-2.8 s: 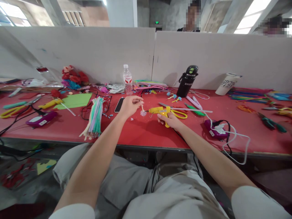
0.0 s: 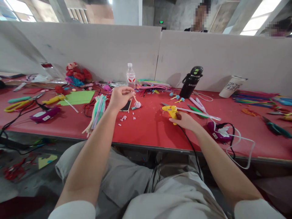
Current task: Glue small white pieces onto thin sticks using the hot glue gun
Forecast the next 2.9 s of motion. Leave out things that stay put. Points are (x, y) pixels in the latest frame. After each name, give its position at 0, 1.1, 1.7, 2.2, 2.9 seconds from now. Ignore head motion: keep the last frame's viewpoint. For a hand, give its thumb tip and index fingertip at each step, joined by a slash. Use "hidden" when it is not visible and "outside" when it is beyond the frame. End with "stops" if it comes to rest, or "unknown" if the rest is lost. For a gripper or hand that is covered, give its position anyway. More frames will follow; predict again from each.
thin stick with pale purple swirl head: (136, 102) (131, 99) (145, 116) (145, 117) (142, 109)
left hand: (135, 93)/(134, 92) (130, 90)/(129, 89) (148, 107)/(148, 108) (148, 108)/(149, 109) (143, 99)/(142, 96)
right hand: (171, 120)/(175, 118) (130, 117)/(129, 115) (149, 108)/(148, 110) (149, 107)/(149, 110) (151, 109)/(151, 110)

